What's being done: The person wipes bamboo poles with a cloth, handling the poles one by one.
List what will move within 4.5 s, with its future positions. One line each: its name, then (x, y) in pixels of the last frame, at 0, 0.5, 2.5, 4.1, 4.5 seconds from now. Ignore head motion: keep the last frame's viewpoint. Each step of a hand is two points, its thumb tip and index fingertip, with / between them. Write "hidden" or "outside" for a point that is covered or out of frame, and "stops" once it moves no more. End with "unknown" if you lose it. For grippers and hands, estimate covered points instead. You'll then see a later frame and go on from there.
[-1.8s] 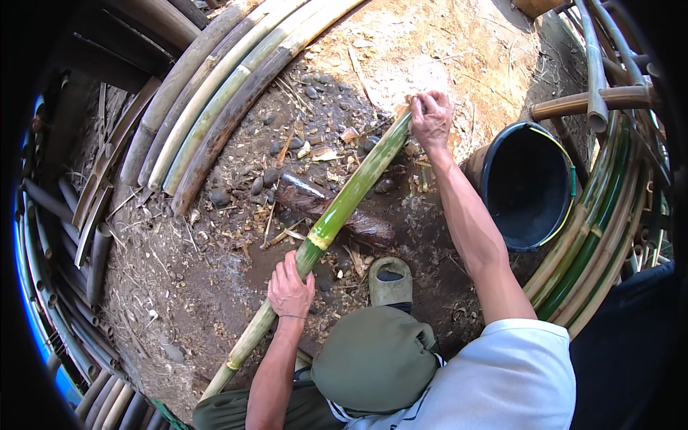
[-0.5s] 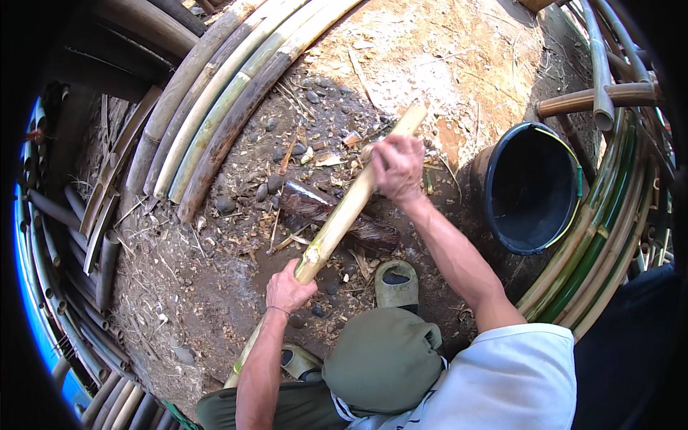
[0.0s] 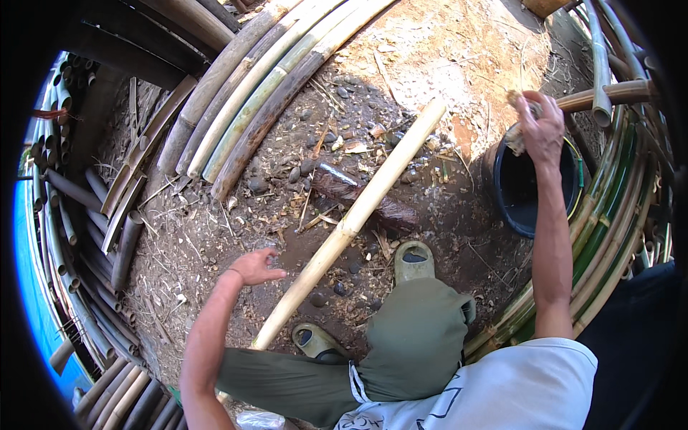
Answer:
green and cream bamboo pole: (335, 243) (338, 217) hidden (595, 299) (621, 271)
pale green bamboo pole: (282, 71) (282, 71) (282, 71) (282, 71) (328, 29)
frayed beige cloth: (518, 124) (528, 188) stops
weathered brown bamboo pole: (303, 71) (303, 71) (303, 71) (303, 71) (344, 54)
left hand: (286, 277)/(273, 254) (276, 313)/(270, 305) (171, 118)/(168, 93) (226, 199)/(212, 181) (242, 161)/(219, 153)
right hand: (518, 98)/(524, 91) (477, 353)/(461, 326) unknown

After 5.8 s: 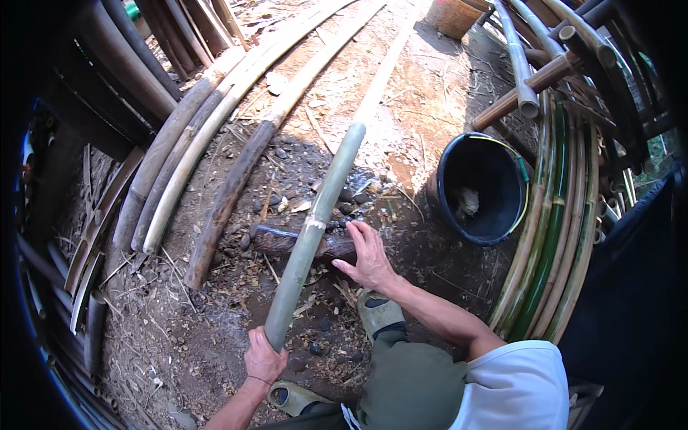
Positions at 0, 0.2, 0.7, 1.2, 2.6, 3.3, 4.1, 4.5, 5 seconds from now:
pale green bamboo pole: (346, 156) (381, 170) (338, 195) (314, 228) (335, 206) (334, 206) (343, 200) (336, 206) (334, 210)
frayed beige cloth: (466, 202) (441, 214) (364, 251) (278, 287) (341, 191) (285, 287) (355, 174) (295, 275) (258, 344)
left hand: (279, 349)/(260, 327) (256, 344)/(242, 321) (242, 327)/(236, 322) (248, 306)/(264, 306) (265, 312)/(275, 312) (256, 317)/(275, 321) (287, 342)/(266, 316) (287, 352)/(280, 333) (280, 349)/(270, 331)
right hand: (343, 258)/(353, 220) (448, 193)/(459, 171) (437, 181)/(431, 182) (273, 306)/(267, 288) (328, 199)/(334, 201) (286, 294)/(283, 288) (344, 187)/(341, 186) (295, 284)/(290, 278) (266, 338)/(259, 328)

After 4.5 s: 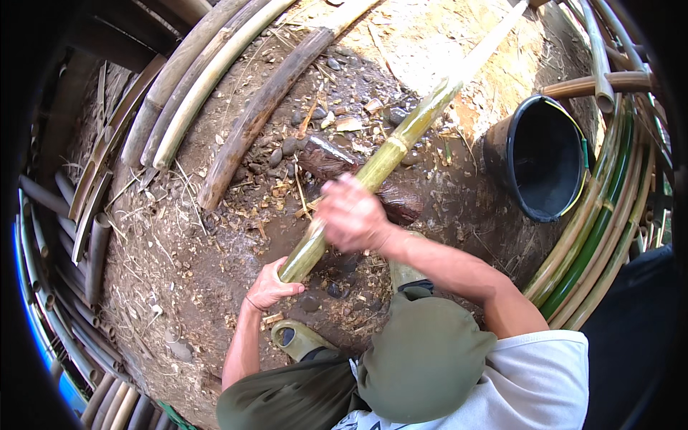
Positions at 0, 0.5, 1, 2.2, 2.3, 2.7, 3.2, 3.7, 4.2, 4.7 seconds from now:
pale green bamboo pole: (409, 131) (408, 130) (421, 113) (380, 156) (374, 162) (377, 160) (371, 167) (372, 160) (366, 169) (375, 150)
frayed beige cloth: (331, 202) (274, 278) (367, 149) (412, 90) (387, 112) (353, 176) (313, 248) (308, 242) (370, 122) (508, 154)
left hand: (306, 290)/(301, 266) (297, 283)/(290, 262) (306, 280)/(292, 245) (285, 329)/(282, 317) (285, 328)/(285, 317) (301, 305)/(283, 283) (311, 303)/(297, 278) (312, 304)/(308, 292) (318, 298)/(310, 280) (319, 302)/(304, 276)
right hand: (332, 214)/(328, 205) (285, 272)/(280, 260) (362, 157)/(365, 155) (397, 105)/(400, 112) (379, 118)/(386, 127) (356, 176)/(351, 171) (316, 256)/(306, 252) (318, 234)/(314, 228) (360, 135)/(365, 134) (526, 123)/(500, 120)

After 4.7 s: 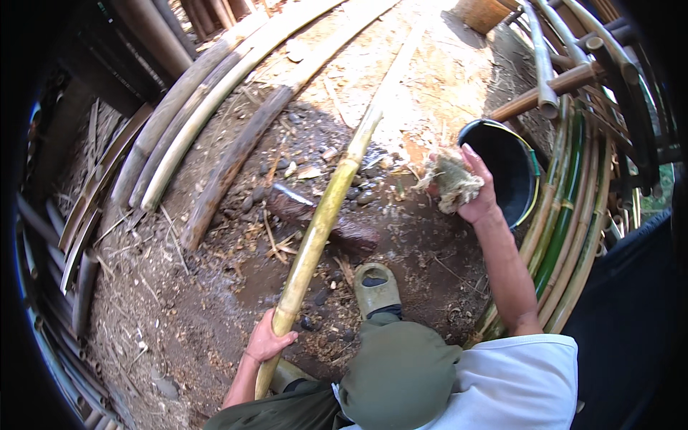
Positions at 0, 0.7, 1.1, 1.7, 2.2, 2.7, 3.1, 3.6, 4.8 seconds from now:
pale green bamboo pole: (335, 193) (333, 190) (334, 203) (336, 202) (334, 203) (336, 203) (319, 226) (299, 275) (316, 245)
frayed beige cloth: (449, 180) (462, 174) (380, 186) (316, 219) (357, 140) (296, 265) (332, 175) (362, 168) (289, 268)
left hand: (295, 335)/(280, 313) (298, 330)/(276, 303) (306, 320)/(286, 298) (305, 321)/(286, 300) (304, 322)/(282, 299) (303, 331)/(303, 319) (313, 306)/(297, 283) (253, 389)/(240, 370) (280, 328)/(267, 309)
right hand: (463, 148)/(438, 151) (463, 159)/(455, 158) (370, 188)/(382, 162) (318, 211)/(326, 207) (345, 148)/(353, 148) (290, 276)/(295, 272) (327, 182)/(332, 178) (352, 167)/(353, 154) (282, 295)/(277, 288)

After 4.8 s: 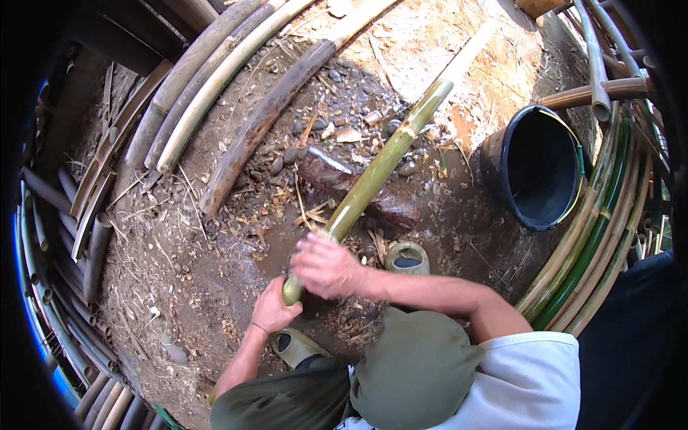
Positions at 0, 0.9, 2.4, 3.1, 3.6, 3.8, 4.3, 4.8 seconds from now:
pale green bamboo pole: (346, 217) (338, 229) (349, 205) (355, 193) (350, 201) (343, 213) (342, 213) (315, 247)
frayed beige cloth: (317, 242) (415, 110) (388, 124) (404, 89) (399, 95) (362, 162) (353, 178) (470, 75)
left hand: (300, 303)/(288, 282) (297, 301)/(287, 280) (347, 238)/(329, 228) (348, 236)/(328, 219) (345, 252)/(343, 243) (343, 253)/(329, 229) (343, 260)/(340, 250) (297, 324)/(290, 306)
right hand: (307, 271)/(302, 263) (398, 119)/(399, 122) (387, 124)/(381, 123) (395, 98)/(393, 94) (385, 103)/(383, 104) (359, 163)/(356, 161) (350, 180)/(349, 180) (477, 58)/(468, 55)

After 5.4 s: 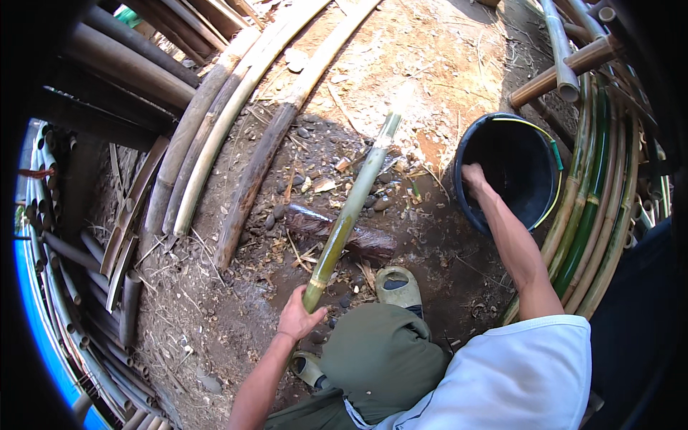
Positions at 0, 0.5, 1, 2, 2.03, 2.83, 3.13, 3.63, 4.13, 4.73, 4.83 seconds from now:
pale green bamboo pole: (313, 296) (324, 274) (334, 279) (326, 278) (326, 276) (328, 270) (319, 277) (324, 281) (321, 287) (319, 285) (313, 307)
frayed beige cloth: (370, 177) (325, 250) (392, 109) (344, 189) (355, 170) (391, 116) (325, 228) (369, 165) (354, 177) (323, 244) (332, 234)
left hand: (323, 312)/(303, 290) (334, 284)/(318, 274) (337, 290)/(323, 287) (333, 286)/(315, 279) (333, 284)/(316, 279) (334, 279)/(316, 271) (328, 285)/(315, 275) (328, 288)/(315, 282) (327, 293)/(315, 285) (324, 308)/(323, 305) (316, 328)/(314, 325)
right hand: (462, 163)/(462, 165) (332, 257)/(339, 250) (381, 118)/(378, 113) (343, 190)/(341, 174) (352, 169)/(352, 155) (380, 121)/(381, 110) (323, 246)/(319, 229) (353, 176)/(351, 157) (351, 174)/(345, 158) (319, 271)/(311, 252) (324, 255)/(318, 235)

